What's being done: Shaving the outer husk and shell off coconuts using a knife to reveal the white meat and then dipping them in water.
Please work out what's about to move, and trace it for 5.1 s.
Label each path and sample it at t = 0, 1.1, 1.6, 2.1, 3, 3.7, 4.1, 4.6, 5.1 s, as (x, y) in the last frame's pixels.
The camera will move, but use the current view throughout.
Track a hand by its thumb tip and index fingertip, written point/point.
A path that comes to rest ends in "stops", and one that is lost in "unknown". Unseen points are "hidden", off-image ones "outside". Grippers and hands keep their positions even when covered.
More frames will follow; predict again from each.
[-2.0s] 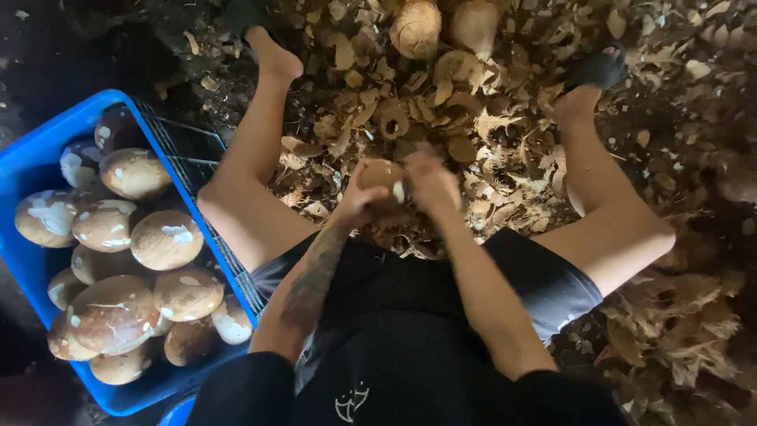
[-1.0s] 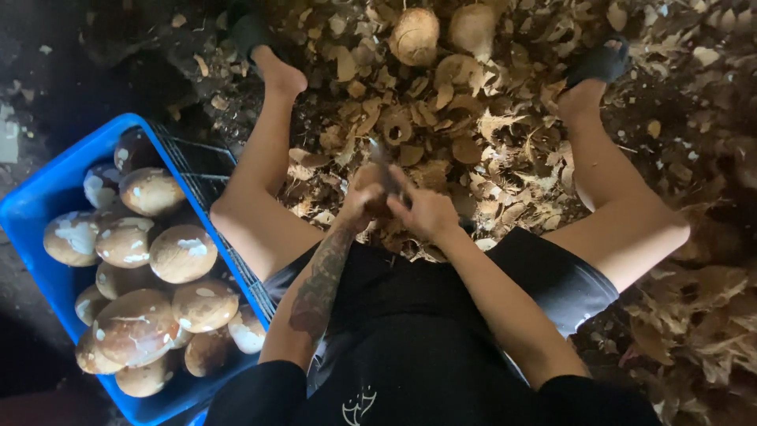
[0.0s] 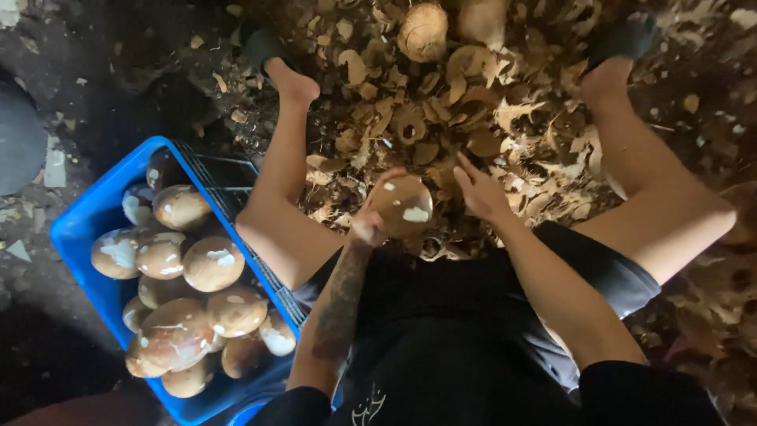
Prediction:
partly peeled brown coconut: (402, 206) (406, 210) (404, 192) (402, 191) (404, 193) (395, 188) (402, 197) (403, 191) (408, 185)
dark-bladed knife: (454, 154) (490, 136) (406, 198) (416, 167) (472, 130) (399, 177) (483, 132) (397, 193) (408, 164)
left hand: (383, 230)/(406, 168) (385, 229)/(412, 171) (400, 193)/(396, 172) (408, 198)/(404, 165) (409, 204)/(397, 166) (405, 187)/(391, 169) (391, 216)/(395, 166) (419, 199)/(401, 171) (426, 189)/(403, 163)
right hand: (455, 172)/(457, 153) (489, 142)/(494, 135) (411, 221)/(408, 184) (426, 197)/(429, 173) (464, 152)/(476, 132) (405, 192)/(402, 162) (473, 160)/(477, 150) (407, 216)/(403, 181) (411, 183)/(417, 162)

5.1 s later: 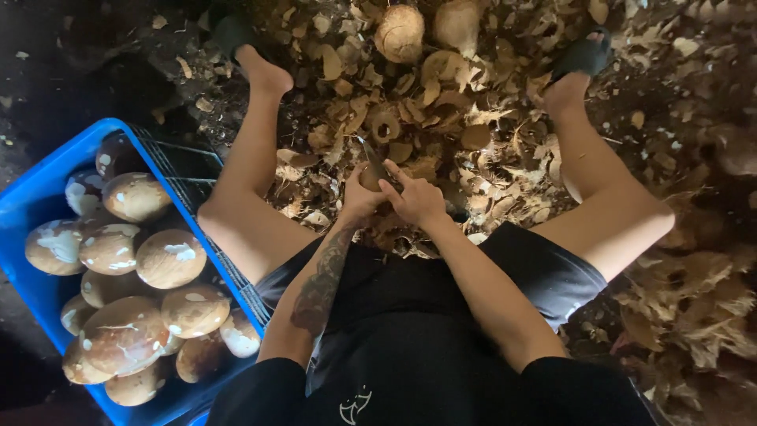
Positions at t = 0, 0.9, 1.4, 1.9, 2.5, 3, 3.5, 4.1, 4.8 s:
partly peeled brown coconut: (377, 186) (368, 187) (373, 184) (383, 204) (371, 189) stops
dark-bladed knife: (377, 164) (381, 168) (376, 178) (457, 146) (370, 178) (377, 167) (392, 156) (374, 170) (446, 125)
left hand: (395, 190)/(372, 164) (366, 185)/(368, 158) (374, 178)/(365, 159) (388, 231)/(388, 172) (378, 191)/(368, 169) (388, 193)/(373, 168) (380, 192)/(372, 165) (377, 185)/(368, 170) (350, 186)/(362, 168)
right hand: (380, 183)/(386, 163) (395, 194)/(391, 167) (380, 198)/(381, 170) (443, 157)/(442, 154) (378, 199)/(376, 170) (382, 182)/(386, 164) (394, 183)/(398, 159) (382, 191)/(381, 163) (422, 160)/(441, 141)

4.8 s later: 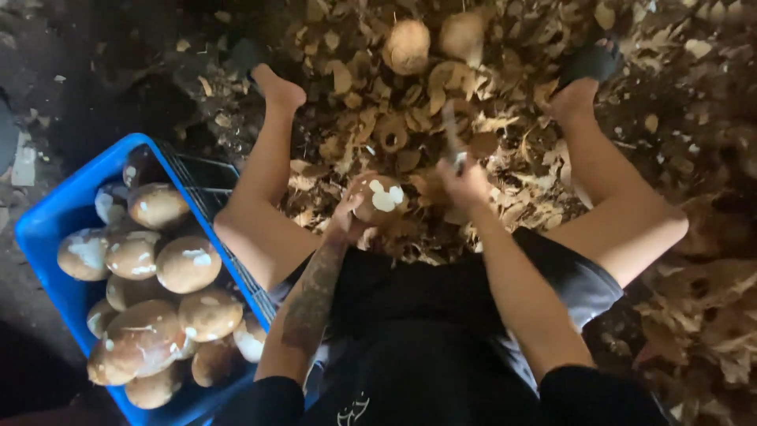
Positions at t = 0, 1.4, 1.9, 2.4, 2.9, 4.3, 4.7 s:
partly peeled brown coconut: (378, 200) (384, 204) (384, 221) (383, 205) (385, 202) (381, 210) (357, 218)
dark-bladed knife: (453, 135) (384, 205) (435, 184) (382, 205) (393, 199) (392, 206) (415, 205)
left hand: (360, 195)/(371, 177) (376, 212)/(383, 184) (370, 232)/(377, 196) (383, 209)/(376, 181) (391, 200)/(383, 179) (389, 212)/(379, 186) (335, 213)/(353, 190)
right hand: (430, 169)/(449, 150) (402, 223)/(404, 209) (431, 200)/(441, 182) (405, 229)/(406, 216) (421, 217)/(422, 212) (426, 221)/(423, 213) (481, 192)/(491, 194)

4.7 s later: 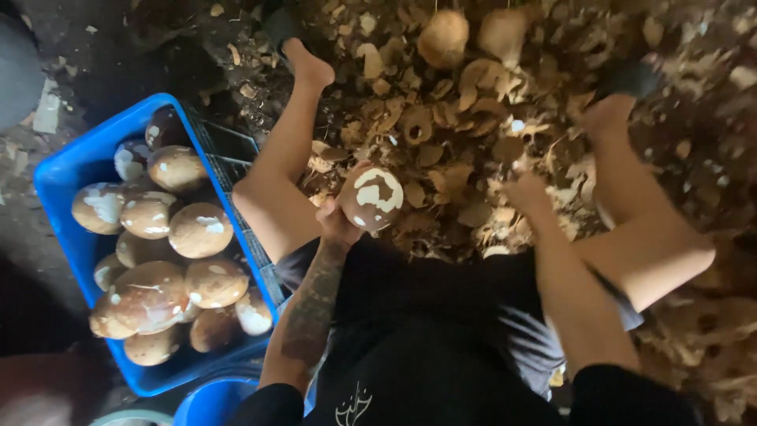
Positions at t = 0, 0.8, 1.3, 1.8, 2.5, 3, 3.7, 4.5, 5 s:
partly peeled brown coconut: (371, 198) (390, 207) (400, 196) (397, 196) (402, 196) (396, 192) (399, 189) (398, 192) (381, 197)
dark-bladed knife: (429, 193) (473, 196) (406, 196) (410, 194) (407, 192) (428, 192) (400, 187) (426, 193) (418, 181)
left hand: (350, 189)/(370, 169) (388, 223)/(392, 176) (408, 199)/(399, 174) (413, 209)/(397, 179) (413, 207)/(401, 180) (411, 203)/(392, 176) (410, 202)/(405, 176) (399, 187)/(396, 167) (376, 180)/(394, 158)
right hand: (498, 187)/(508, 191) (474, 198)/(480, 200) (429, 217)/(432, 208) (440, 219)/(440, 211) (426, 224)/(430, 207) (440, 217)/(443, 207) (420, 217)/(422, 203) (444, 203)/(444, 203) (482, 192)/(482, 193)

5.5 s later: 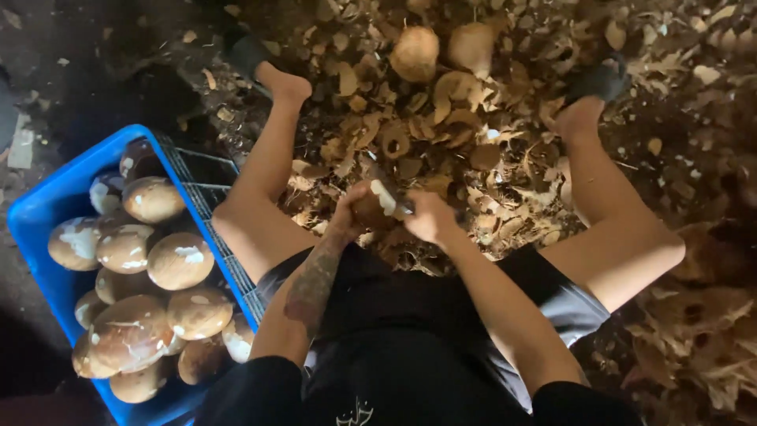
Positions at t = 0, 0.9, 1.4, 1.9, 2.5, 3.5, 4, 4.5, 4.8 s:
partly peeled brown coconut: (375, 205) (385, 203) (342, 194) (373, 198) (375, 199) (358, 194) (371, 196) (346, 208) (363, 204)
dark-bladed knife: (387, 187) (408, 200) (447, 171) (397, 179) (381, 191) (394, 183) (373, 197) (466, 175) (374, 195)
left hand: (363, 182)/(377, 184) (365, 201)/(385, 190) (319, 184)/(343, 173) (372, 199)/(369, 169) (370, 188)/(376, 184) (345, 186)/(360, 179) (368, 193)/(371, 188) (330, 203)/(345, 197) (358, 201)/(358, 181)
right hand: (406, 213)/(406, 206) (424, 219)/(428, 214) (440, 202)/(445, 198) (407, 218)/(408, 210) (397, 218)/(402, 216) (407, 208)/(409, 203) (393, 229)/(397, 212) (462, 195)/(464, 189) (391, 224)/(396, 214)

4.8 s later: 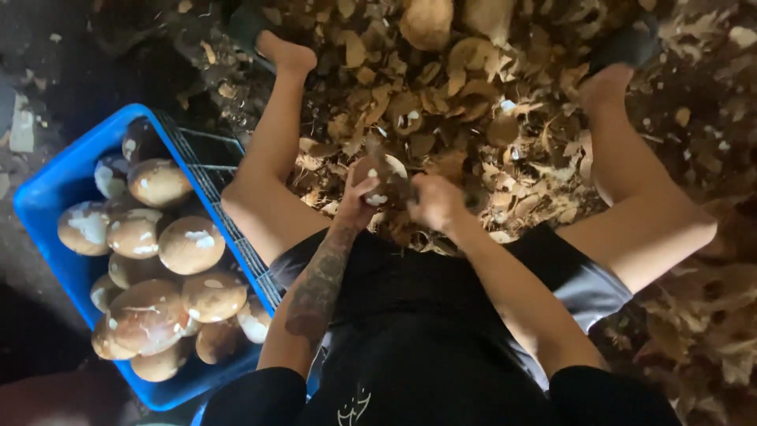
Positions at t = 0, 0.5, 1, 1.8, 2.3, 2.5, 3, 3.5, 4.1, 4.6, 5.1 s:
partly peeled brown coconut: (380, 182) (384, 187) (372, 181) (377, 180) (385, 186) (366, 195) (374, 179) (368, 188) (383, 179) (391, 190) (363, 180)
dark-bladed knife: (389, 173) (398, 184) (383, 177) (386, 183) (394, 187) (470, 165) (386, 182) (422, 165) (382, 187) (401, 192) (447, 163)
left hand: (375, 180)/(373, 158) (384, 189)/(372, 161) (394, 187)/(369, 154) (388, 189)/(359, 160) (391, 189)/(380, 162) (354, 201)/(367, 157) (377, 191)/(363, 158) (375, 197)/(374, 171) (385, 193)/(369, 163) (398, 193)/(381, 171) (361, 173)/(356, 179)
right hand: (408, 203)/(413, 192) (428, 205)/(429, 190) (403, 213)/(410, 201) (409, 206)/(416, 196) (422, 213)/(423, 197) (456, 180)/(458, 182) (406, 208)/(409, 191) (442, 197)/(444, 192) (404, 213)/(407, 202) (424, 214)/(427, 201) (444, 184)/(446, 183)

